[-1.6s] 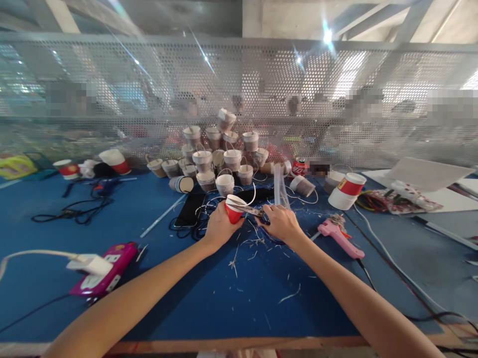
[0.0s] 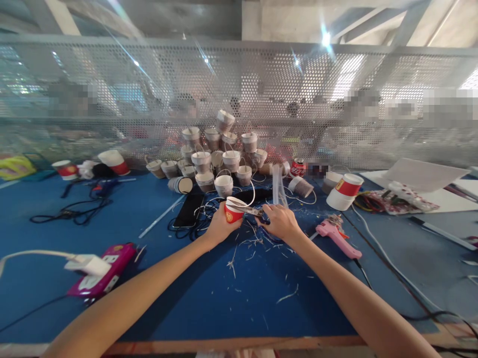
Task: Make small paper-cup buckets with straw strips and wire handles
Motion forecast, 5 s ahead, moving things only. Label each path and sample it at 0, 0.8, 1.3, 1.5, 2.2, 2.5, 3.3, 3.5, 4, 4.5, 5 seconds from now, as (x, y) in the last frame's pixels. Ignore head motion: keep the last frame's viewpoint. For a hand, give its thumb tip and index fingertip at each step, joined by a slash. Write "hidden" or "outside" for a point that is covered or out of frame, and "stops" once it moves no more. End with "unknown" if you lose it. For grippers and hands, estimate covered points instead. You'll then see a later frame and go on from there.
left hand: (241, 219)/(233, 205) (240, 218)/(231, 202) (239, 218)/(229, 202) (239, 217)/(230, 200) (238, 217)/(227, 199) (238, 217)/(227, 199) (239, 217)/(226, 198) (239, 217)/(225, 198) (239, 216)/(231, 204) (237, 216)/(227, 201) (236, 215)/(226, 197)

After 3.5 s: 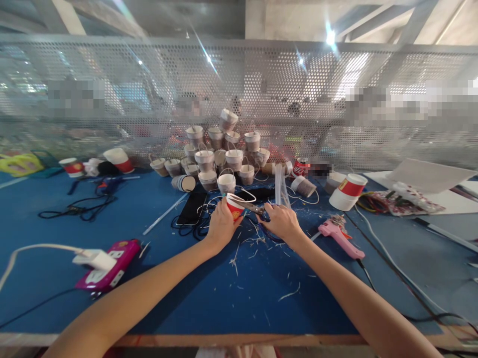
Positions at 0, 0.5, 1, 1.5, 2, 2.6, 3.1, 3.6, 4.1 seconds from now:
red and white paper cup: (235, 208) (235, 206) (234, 206) (233, 206) (234, 206) (234, 203) (235, 206) (238, 206) (245, 213)
blue-handled scissors: (256, 209) (258, 209) (258, 209) (258, 210) (258, 211) (260, 209) (258, 210) (273, 202) (273, 205)
left hand: (241, 215)/(228, 196) (242, 214)/(233, 202) (240, 214)/(230, 199) (238, 213)/(229, 196) (239, 211)/(228, 194) (240, 213)/(232, 196) (242, 215)/(233, 200) (244, 215)/(234, 201) (254, 225)/(244, 208)
right hand: (258, 213)/(266, 210) (259, 214)/(267, 211) (259, 214)/(268, 213) (258, 215)/(267, 213) (257, 215)/(266, 213) (260, 214)/(268, 212) (257, 215)/(266, 213) (272, 207)/(277, 205) (272, 212)/(282, 209)

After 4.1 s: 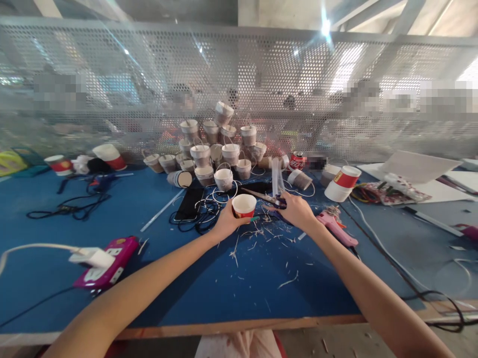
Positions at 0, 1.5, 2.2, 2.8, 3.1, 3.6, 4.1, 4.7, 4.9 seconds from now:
left hand: (252, 219)/(242, 202) (251, 222)/(244, 201) (248, 222)/(249, 200) (250, 225)/(252, 197) (250, 226)/(256, 203) (248, 227)/(259, 206) (245, 225)/(252, 195) (247, 228)/(255, 203) (248, 229)/(257, 205)
right hand: (269, 205)/(279, 202) (271, 210)/(287, 209) stops

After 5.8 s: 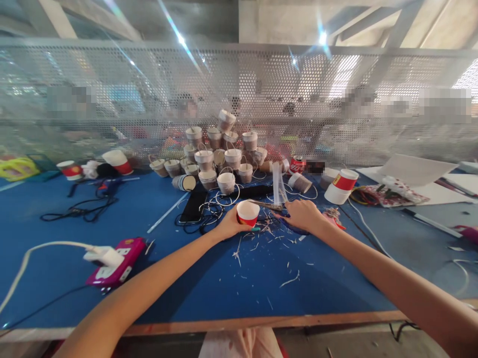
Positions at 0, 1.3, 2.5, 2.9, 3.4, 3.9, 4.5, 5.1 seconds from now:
left hand: (255, 230)/(251, 202) (247, 233)/(258, 208) (249, 231)/(257, 207) (249, 234)/(256, 206) (253, 230)/(252, 203) (249, 230)/(256, 205) (248, 229)/(258, 210) (254, 230)/(248, 200)

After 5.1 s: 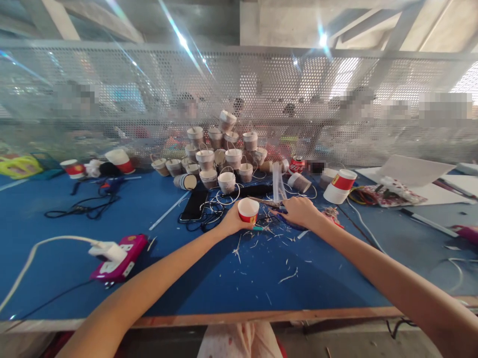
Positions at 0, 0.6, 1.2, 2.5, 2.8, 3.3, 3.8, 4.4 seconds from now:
left hand: (254, 228)/(248, 199) (253, 229)/(256, 205) (248, 227)/(259, 209) (257, 217)/(250, 197) (258, 218)/(251, 198) (256, 218)/(249, 199) (254, 219)/(252, 198) (253, 221)/(255, 202)

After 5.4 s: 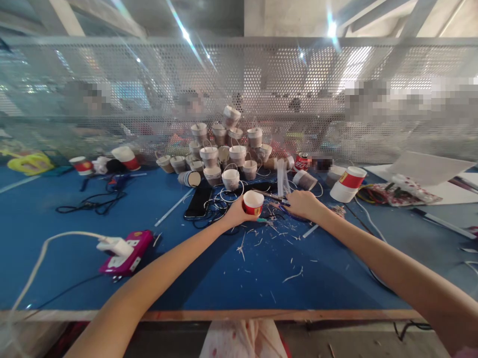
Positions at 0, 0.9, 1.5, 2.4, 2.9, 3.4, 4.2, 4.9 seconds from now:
red and white paper cup: (252, 203) (255, 207) (255, 206) (256, 205) (258, 204) (255, 197) (250, 194) (254, 200)
blue-handled scissors: (278, 199) (278, 199) (280, 199) (279, 199) (282, 196) (291, 205) (288, 206) (285, 196)
left hand: (258, 219)/(254, 195) (253, 222)/(262, 203) (253, 222)/(261, 202) (256, 219)/(261, 200) (258, 219)/(262, 199) (256, 202)/(259, 195) (260, 200)/(255, 190) (263, 213)/(250, 196)
right hand: (274, 205)/(290, 203) (280, 205)/(291, 202) (280, 205)/(291, 201) (283, 205)/(292, 202) (284, 202)/(294, 200) (278, 194)/(286, 211) (277, 200)/(286, 211) (283, 200)/(294, 204)

